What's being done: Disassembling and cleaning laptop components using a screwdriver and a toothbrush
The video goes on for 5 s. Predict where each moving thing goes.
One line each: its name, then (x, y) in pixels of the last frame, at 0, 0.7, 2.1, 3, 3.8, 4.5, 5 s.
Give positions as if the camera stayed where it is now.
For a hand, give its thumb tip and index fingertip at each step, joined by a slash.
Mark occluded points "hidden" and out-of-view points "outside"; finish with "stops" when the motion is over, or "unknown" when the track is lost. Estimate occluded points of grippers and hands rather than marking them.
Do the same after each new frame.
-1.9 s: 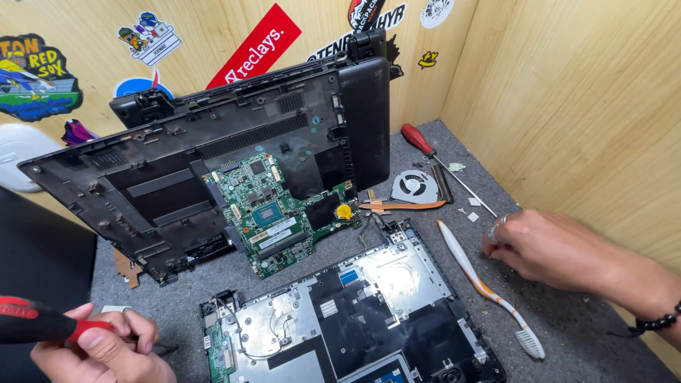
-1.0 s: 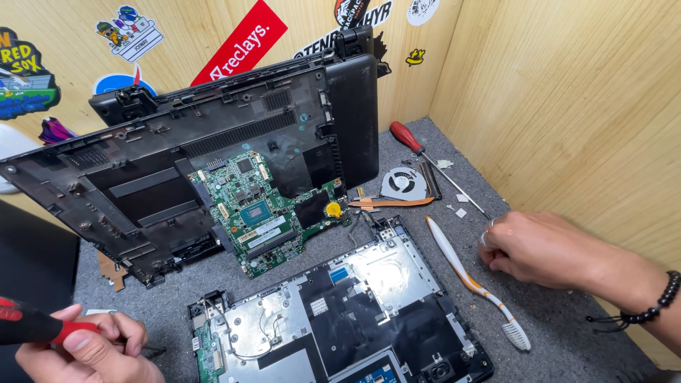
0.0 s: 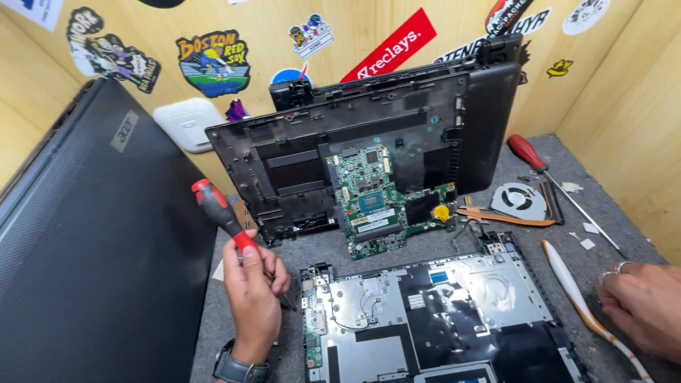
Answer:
red and black screwdriver: (240, 237) (216, 235) (216, 235) (215, 234) (241, 231) (238, 239) (241, 240)
left hand: (250, 246)/(259, 237) (227, 241)/(234, 242) (223, 241)/(232, 242) (223, 240)/(232, 243) (247, 241)/(256, 243) (253, 243)/(254, 244) (252, 244)/(255, 244)
right hand: (606, 307)/(617, 307) (599, 295)/(607, 301) (315, 283)/(305, 273) (315, 282)/(307, 274) (367, 235)/(358, 220) (664, 280)/(656, 288) (639, 295)/(646, 299)

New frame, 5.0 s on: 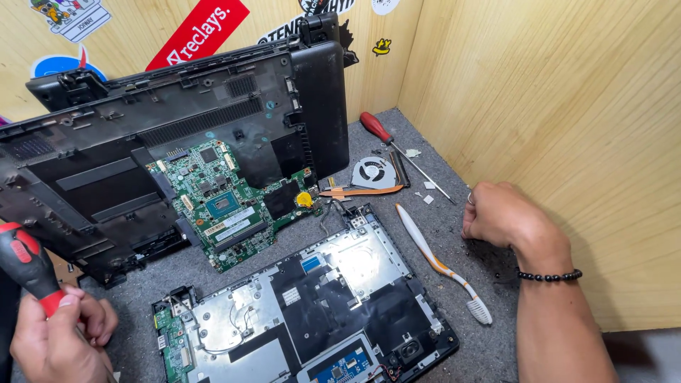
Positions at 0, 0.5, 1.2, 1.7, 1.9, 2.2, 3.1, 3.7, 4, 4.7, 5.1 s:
red and black screwdriver: (51, 297) (50, 300) (52, 303) (59, 303) (63, 302) (62, 300) (61, 301) outside (5, 337) (38, 333) (38, 335)
left hand: (72, 297)/(78, 295) (70, 297)/(79, 297) (73, 300)/(79, 316) (81, 297)/(91, 308) (83, 298)/(95, 309) (81, 296)/(95, 304) (79, 295)/(93, 304) (0, 339)/(27, 308) (6, 343)/(31, 303) (40, 346)/(57, 298) (37, 348)/(54, 297)
right hand: (472, 234)/(477, 237) (489, 236)/(485, 242) (471, 241)/(480, 241) (451, 229)/(459, 233) (280, 308)/(295, 307) (198, 315)/(207, 328) (184, 316)/(189, 313) (192, 325)/(189, 333) (171, 321)/(162, 327) (161, 345)/(157, 340) (160, 344)/(156, 341)

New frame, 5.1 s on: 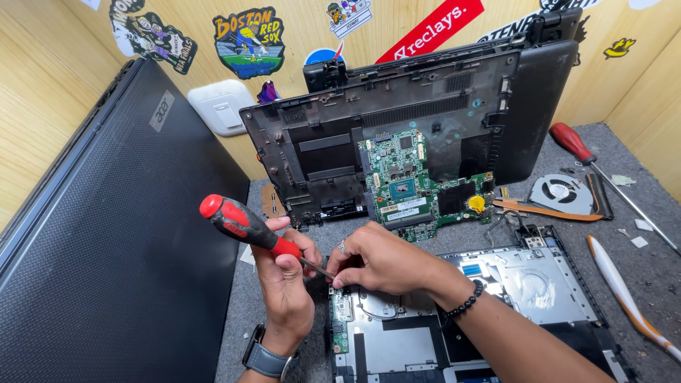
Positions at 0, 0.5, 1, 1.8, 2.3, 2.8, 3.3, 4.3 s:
red and black screwdriver: (281, 247) (282, 247) (301, 242) (307, 256) (303, 262) (300, 264) (310, 257) (296, 245)
left hand: (284, 255)/(289, 224) (284, 253)/(289, 223) (314, 253)/(323, 229) (321, 265)/(333, 251) (320, 265)/(330, 253) (320, 264)/(326, 247) (319, 268)/(327, 248) (308, 245)/(303, 254)
right hand: (333, 286)/(330, 283) (334, 286)/(331, 284) (329, 294)/(347, 282) (330, 287)/(349, 282) (325, 302)/(320, 271) (329, 293)/(315, 277) (332, 283)/(337, 288) (561, 207)/(554, 179)

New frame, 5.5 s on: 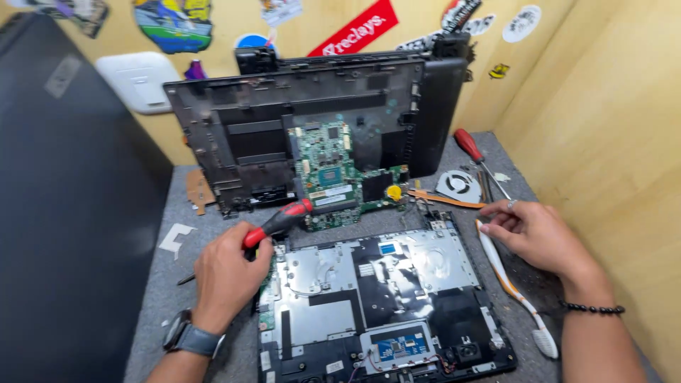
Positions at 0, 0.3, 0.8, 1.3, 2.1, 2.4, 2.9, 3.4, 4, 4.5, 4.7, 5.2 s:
red and black screwdriver: (255, 235) (263, 234) (263, 234) (262, 233) (241, 230) (242, 232) stops
green laptop motherboard: (336, 177) (336, 177) (336, 177) (336, 177) (336, 176) (357, 146) (409, 272) (395, 289) (395, 295) (401, 296) stops
left hand: (263, 241)/(251, 250) (268, 240)/(258, 250) (269, 239)/(263, 250) (267, 238)/(261, 245) (251, 234)/(242, 233) (255, 236)/(242, 224) (339, 294)/(328, 267) (332, 283)/(330, 284) (327, 280)/(326, 281) stops
right hand: (481, 228)/(478, 219) (496, 224)/(493, 217) (490, 219)/(490, 215) (490, 221)/(480, 216) (359, 197)/(362, 164) (380, 168)/(386, 161) (439, 277)/(426, 251) (454, 321)/(404, 268) (438, 337)/(423, 284) (450, 334)/(449, 296) (453, 334)/(448, 297) (439, 344)/(436, 298)

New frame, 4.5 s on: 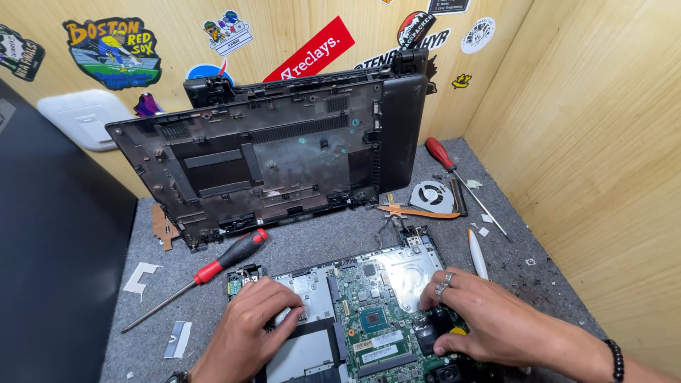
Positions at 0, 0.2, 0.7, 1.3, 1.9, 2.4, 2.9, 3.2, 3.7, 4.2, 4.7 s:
left hand: (302, 309)/(300, 310) (302, 310)/(300, 310) (303, 310)/(301, 310) outside/(351, 379) outside/(355, 382) outside (359, 366)/outside (357, 368)/outside (341, 343)/(331, 379) (337, 344)/(326, 382) (338, 348)/(326, 382)
right hand: (431, 353)/(427, 314) (434, 353)/(426, 315) (422, 363)/(416, 315) (397, 376)/(386, 355) stops

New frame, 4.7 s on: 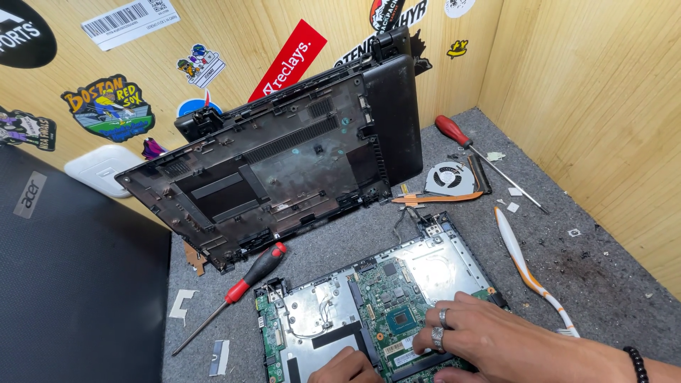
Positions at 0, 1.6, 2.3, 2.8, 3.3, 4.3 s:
left hand: (373, 350)/outside (379, 356)/outside (396, 369)/outside (389, 360)/outside (391, 359)/outside (330, 328)/(332, 318)
right hand: (430, 379)/(420, 356) (430, 378)/(425, 358) (432, 379)/(424, 357) (435, 373)/(422, 364) (433, 375)/(423, 358) (564, 255)/(569, 258)

